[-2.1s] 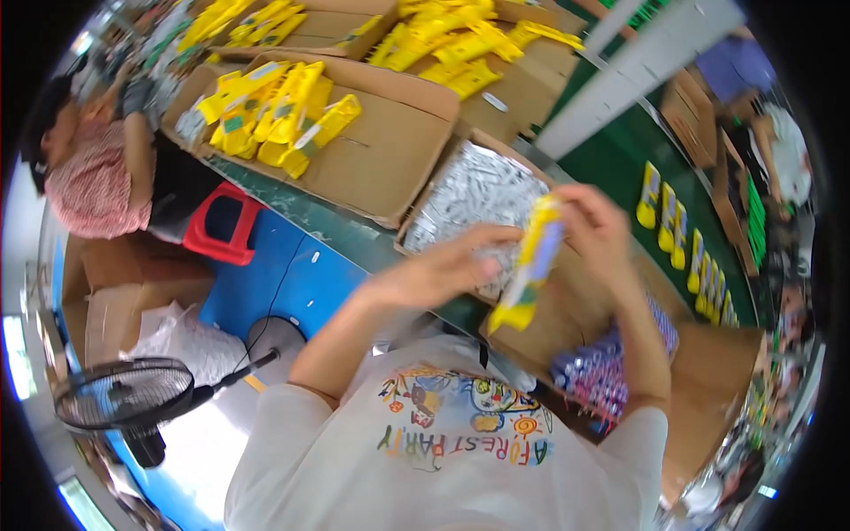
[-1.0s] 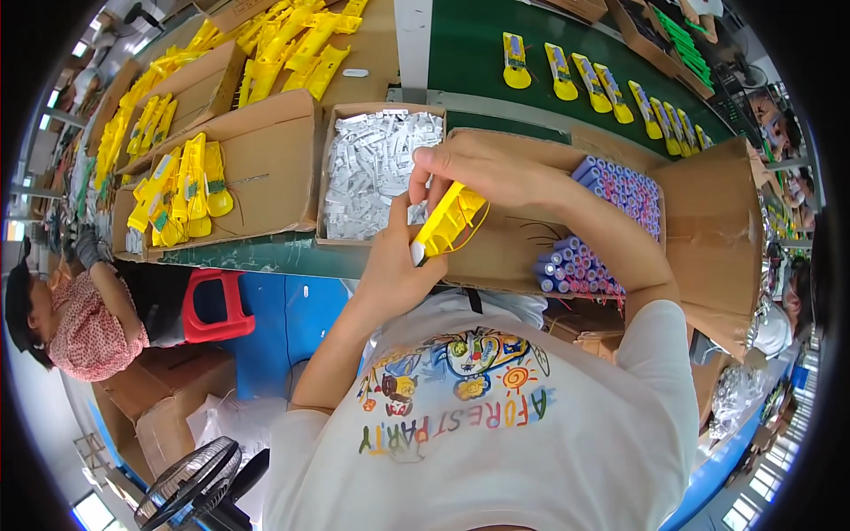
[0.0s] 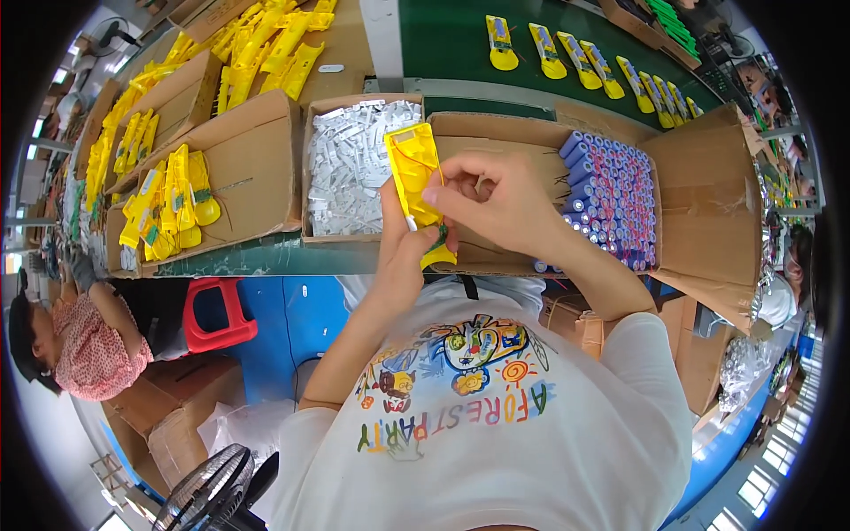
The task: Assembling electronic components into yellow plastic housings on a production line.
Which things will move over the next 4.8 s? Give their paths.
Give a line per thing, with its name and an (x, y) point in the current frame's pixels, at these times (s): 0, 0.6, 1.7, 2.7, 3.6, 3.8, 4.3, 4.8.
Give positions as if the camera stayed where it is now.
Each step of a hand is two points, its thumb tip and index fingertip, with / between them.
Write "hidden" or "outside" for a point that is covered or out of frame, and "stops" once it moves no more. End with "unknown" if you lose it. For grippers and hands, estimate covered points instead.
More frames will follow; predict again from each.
yellow plastic housing: (420, 192) (437, 185) (455, 241) (358, 236) (486, 33) stops
yellow plastic housing: hidden hidden hidden hidden (185, 194) (181, 190) (335, 159) (392, 167)
purple cylindrical battery: hidden hidden (463, 211) (353, 215) (482, 20) stops
left hand: (430, 221)/(413, 162) (433, 217)/(431, 175) (464, 253)/(463, 207) (369, 220)/(379, 207) (184, 199)/(167, 200) (220, 206)/(189, 196) (342, 155)/(354, 140) (415, 204)/(396, 150)
right hand: (438, 202)/(436, 195) (455, 194)/(463, 188) (489, 275)/(463, 262) (364, 144)/(366, 143) (489, 11)/(484, 9) (495, 1)/outside (397, 124)/(378, 114) (408, 175)/(412, 167)

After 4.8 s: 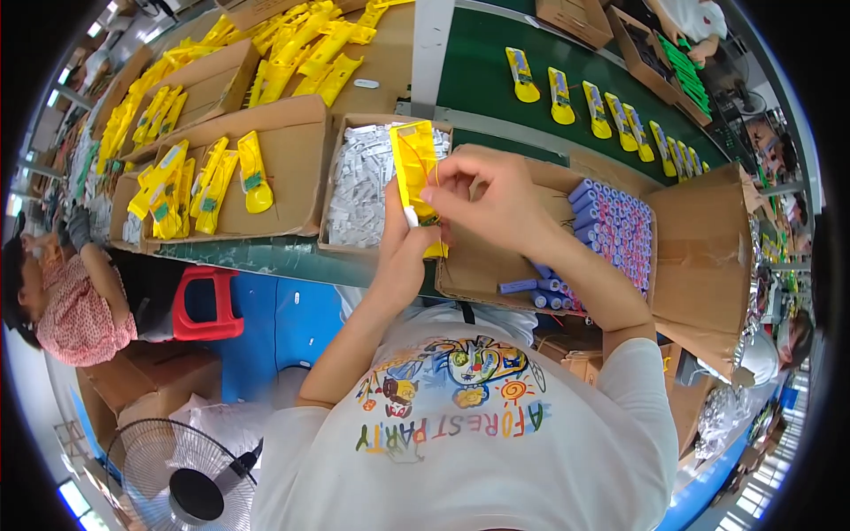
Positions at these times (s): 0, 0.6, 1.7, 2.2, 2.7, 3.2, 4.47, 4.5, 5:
yellow plastic housing: (418, 186) (459, 195) (461, 239) (337, 235) (384, 237) (479, 183) (538, 88) stops
yellow plastic housing: (254, 171) (254, 171) (254, 171) (254, 171) (254, 171) (254, 171) (420, 226) (418, 226) (451, 254)
purple cylindrical battery: hidden hidden (462, 200) (315, 216) (372, 220) (472, 153) (531, 80) stops
small white strip: hidden hidden hidden (415, 184) (394, 184) hidden hidden hidden hidden
left hand: (434, 224)/(424, 171) (459, 211)/(462, 192) (465, 255)/(472, 219) (349, 243)/(347, 216) (400, 237)/(400, 219) (403, 204)/(408, 180) (429, 235)/(424, 207) (430, 241)/(426, 217) (463, 267)/(460, 217)
right hand: (433, 197)/(437, 189) (467, 221)/(468, 218) (475, 265)/(445, 233) (407, 195)/(405, 191) (406, 185)/(400, 172) (478, 114)/(467, 107) (474, 260)/(477, 244) (487, 263)/(488, 246) (476, 259)/(447, 246)

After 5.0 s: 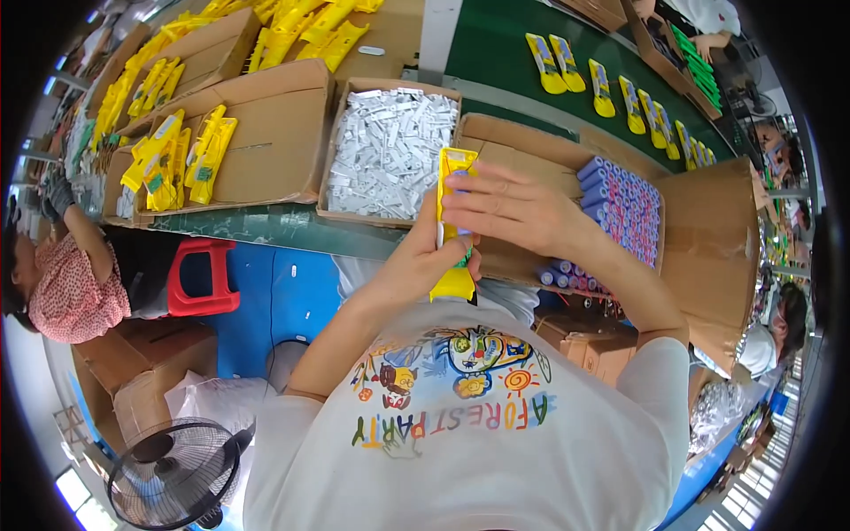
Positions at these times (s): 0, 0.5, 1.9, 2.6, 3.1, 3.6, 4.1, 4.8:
yellow plastic housing: (456, 223) (341, 207) (404, 201) (525, 43) (541, 51) stops
yellow plastic housing: (212, 161) (212, 161) (212, 161) (193, 122) (412, 164) (438, 167) (443, 181) (467, 209)
purple cylindrical battery: (460, 192) (325, 182) (401, 181) (526, 35) (540, 42) stops
left hand: (467, 237)/(466, 186) (352, 213)/(343, 180) (420, 213)/(419, 177) (210, 150)/(183, 140) (427, 185)/(411, 137) (439, 197)/(432, 147) (451, 203)/(451, 168) (472, 221)/(476, 182)
right hand: (482, 230)/(452, 214) (398, 155)/(392, 146) (397, 157)/(392, 141) (521, 31)/(518, 25) (462, 176)/(447, 172) (453, 174)/(461, 164) (475, 240)/(483, 232) (496, 240)/(469, 215)

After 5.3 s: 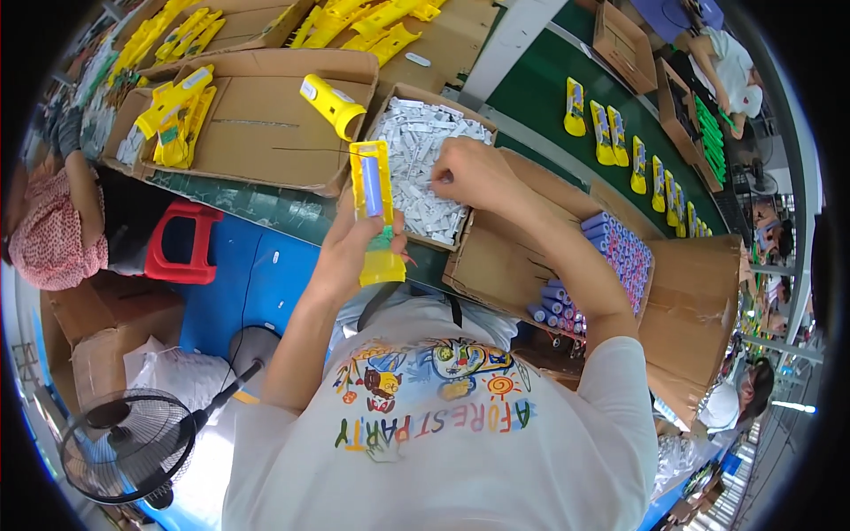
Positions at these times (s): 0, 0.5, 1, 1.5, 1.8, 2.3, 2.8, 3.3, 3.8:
yellow plastic housing: (377, 212) (407, 226) (444, 218) (578, 110) stops
yellow plastic housing: (332, 106) (332, 106) (332, 106) (313, 119) (387, 161) (446, 200) (482, 239) (469, 233) (364, 204)
purple cylindrical battery: (372, 186) (414, 202) (450, 209) (579, 101) stops
purple cylindrical battery: hidden hidden hidden hidden hidden (592, 253) (568, 234) (480, 199) (351, 177)
left hand: (379, 221)/(379, 185) (408, 231)/(417, 203) (452, 231)/(451, 207) (323, 118)/(312, 114) (392, 179)/(391, 129) (447, 212)/(443, 174) (488, 264)/(493, 226) (482, 251)/(483, 199) (363, 188)/(372, 180)
right hand: (437, 185)/(438, 180) (446, 163)/(437, 160) (460, 166)/(455, 141) (564, 81)/(565, 80) (459, 177)/(442, 174) (460, 249)/(474, 234) (568, 240)/(579, 232) (486, 251)/(465, 222) (427, 173)/(422, 162)

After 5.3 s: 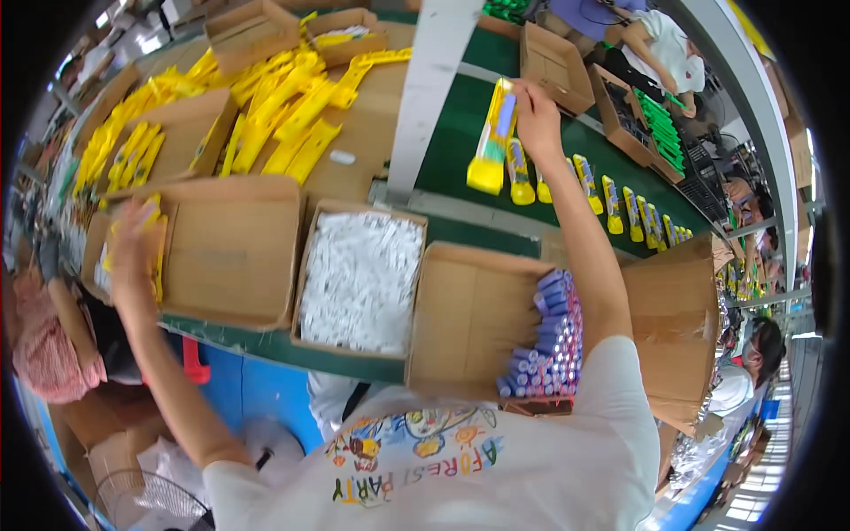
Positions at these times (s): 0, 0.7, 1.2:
yellow plastic housing: (493, 137) (484, 154) (484, 154)
bunch of yellow plastic housings: (138, 246) (221, 244) (206, 273)
purple cylindrical battery: (505, 115) (484, 143) (484, 143)
left hand: (150, 255)/(164, 224) (273, 279)/(239, 240) (295, 292)/(276, 250)
right hand: (514, 90)/(509, 83) (504, 187)/(497, 169) (483, 361)/(469, 335)

